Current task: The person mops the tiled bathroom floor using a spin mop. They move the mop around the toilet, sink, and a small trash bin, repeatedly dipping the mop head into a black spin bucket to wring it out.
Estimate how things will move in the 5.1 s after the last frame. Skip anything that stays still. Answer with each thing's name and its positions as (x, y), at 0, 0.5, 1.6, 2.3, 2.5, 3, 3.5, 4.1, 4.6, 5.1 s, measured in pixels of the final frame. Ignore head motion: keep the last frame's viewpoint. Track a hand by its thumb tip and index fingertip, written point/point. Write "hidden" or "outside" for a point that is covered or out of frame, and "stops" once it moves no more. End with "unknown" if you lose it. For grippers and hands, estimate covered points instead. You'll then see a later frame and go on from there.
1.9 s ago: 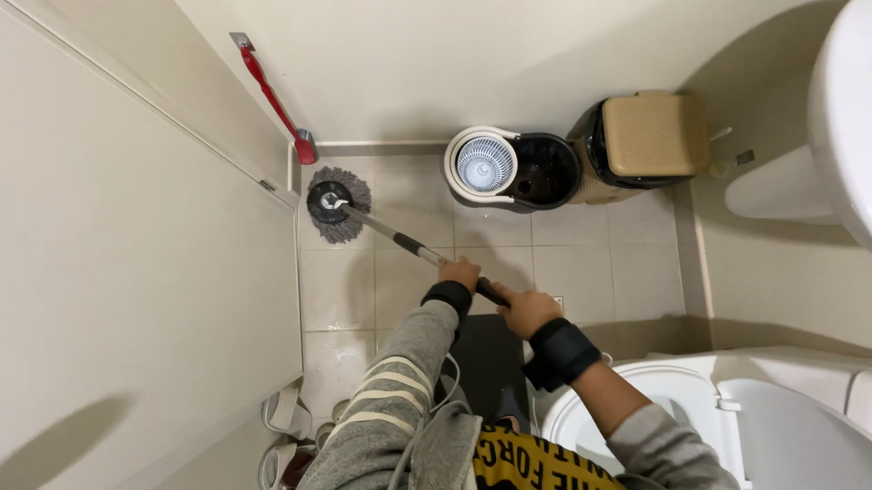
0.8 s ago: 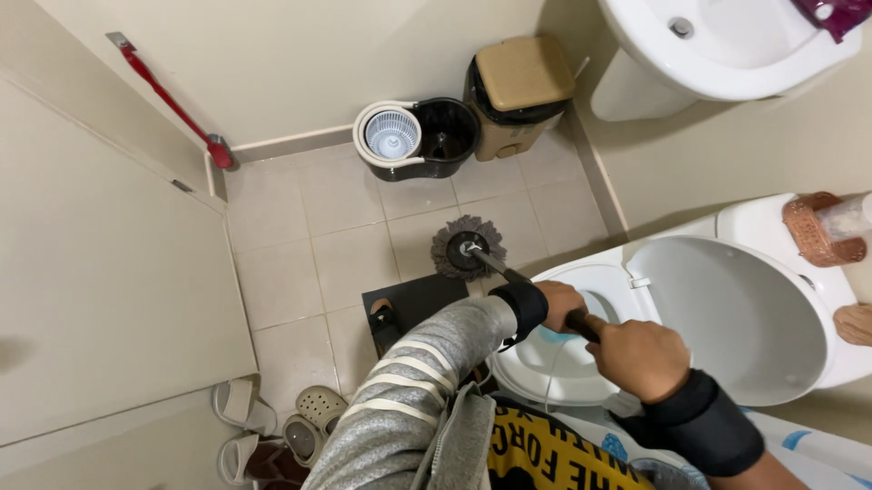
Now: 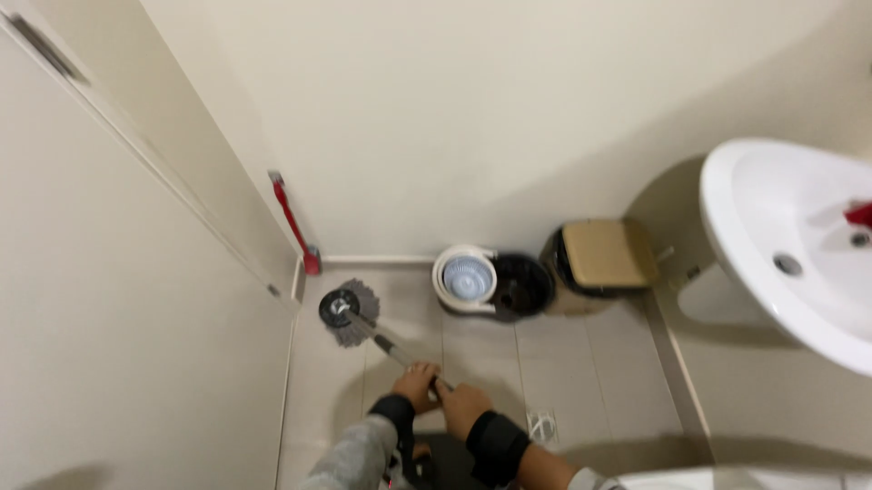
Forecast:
spin mop with gray head: (347, 313) (337, 306) (408, 386) (363, 274) (367, 291) (458, 396) (486, 415) (436, 358) (397, 302) (391, 296)
left hand: (444, 405)/(440, 371) (449, 427)/(457, 390) (453, 486)/(453, 464) (423, 375)/(422, 361) (456, 388)/(456, 375) outside outside/(547, 484) (472, 441)/(476, 425) (476, 405)/(474, 392) (477, 417)/(480, 404)
right hand: (446, 406)/(441, 379) (452, 430)/(451, 398) outside (418, 389)/(407, 372) (463, 408)/(443, 387) outside outside (454, 474)/(458, 467) (475, 426)/(470, 416) (491, 456)/(477, 431)

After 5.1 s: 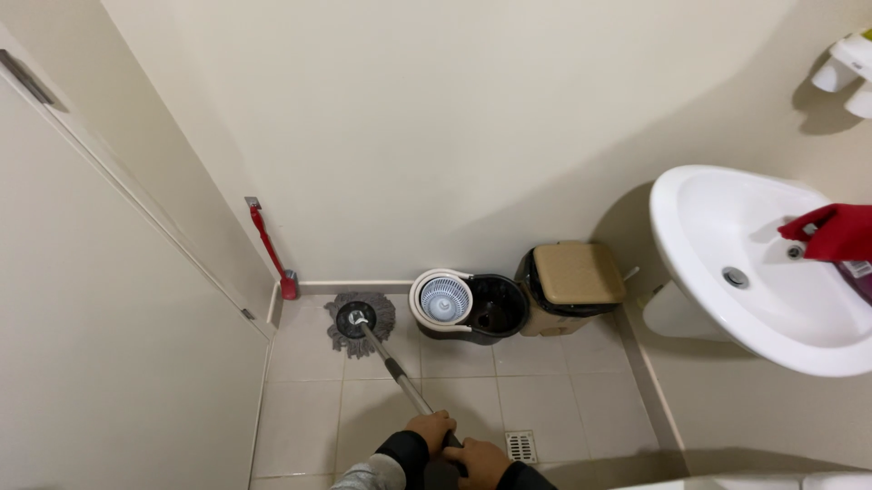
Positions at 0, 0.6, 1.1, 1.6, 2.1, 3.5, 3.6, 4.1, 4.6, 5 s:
spin mop with gray head: (360, 323) (420, 447) (388, 379) (345, 301) (394, 372) (590, 359) (583, 373) (549, 446) (591, 389) (619, 371)
left hand: (446, 444)/(450, 431) outside outside/(508, 472) (414, 398)/(416, 390) (457, 485)/(469, 472) (538, 478)/(556, 471) (523, 487)/(540, 481) outside (532, 479)/(545, 484) (556, 486)/(575, 485)
right hand: (457, 484)/(444, 458) outside outside/(507, 454) (428, 430)/(412, 407) outside outside/(528, 474) outside outside (502, 488)/(504, 476) outside/(553, 478)

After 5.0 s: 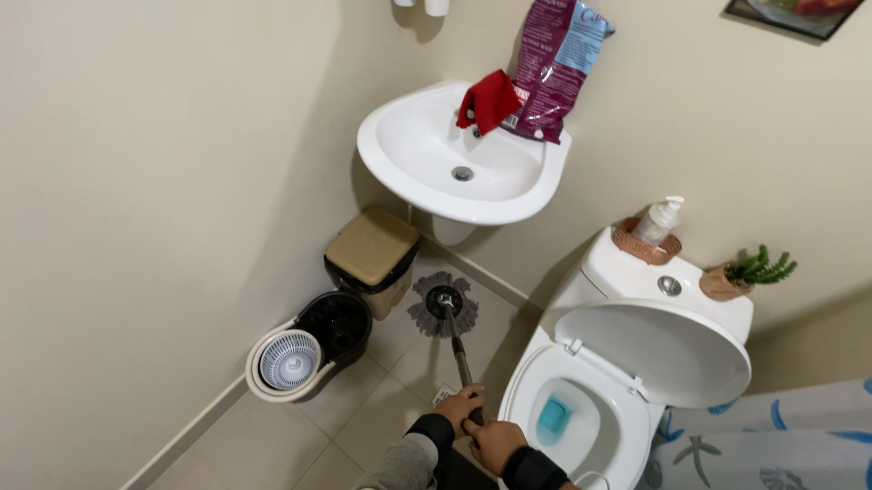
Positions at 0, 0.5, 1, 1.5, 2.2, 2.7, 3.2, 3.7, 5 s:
spin mop with gray head: (446, 305) (468, 404) (478, 402) (458, 321) (493, 309) (512, 332) (460, 401) outside outside
left hand: (474, 427)/(484, 410) outside outside (402, 390)/(403, 372) (468, 389)/(486, 370) (505, 406)/(508, 394) (444, 447)/(446, 426) outside (338, 474)/(328, 472)
right hand: (473, 447)/(467, 426) outside outside (371, 396)/(373, 383) (466, 415)/(469, 416) (503, 434)/(504, 409) (450, 478)/(440, 457) outside (359, 473)/(333, 461)

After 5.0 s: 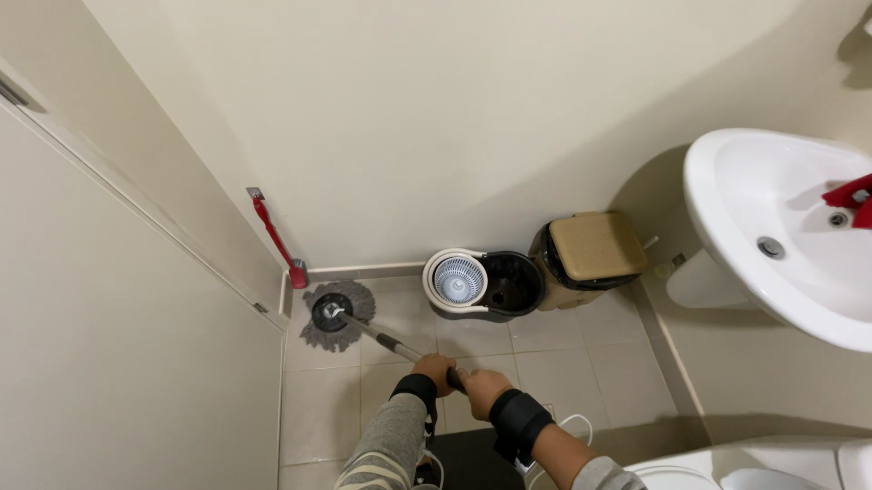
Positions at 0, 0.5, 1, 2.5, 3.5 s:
spin mop with gray head: (337, 314) (327, 419) (338, 474) (616, 442) (371, 372)
left hand: (456, 383)/(449, 375) (467, 471)/(458, 448) outside/(433, 478) outside (448, 440)/(451, 429)
right hand: (478, 399)/(465, 372) (484, 479)/(470, 448) outside outside outside/(467, 457)

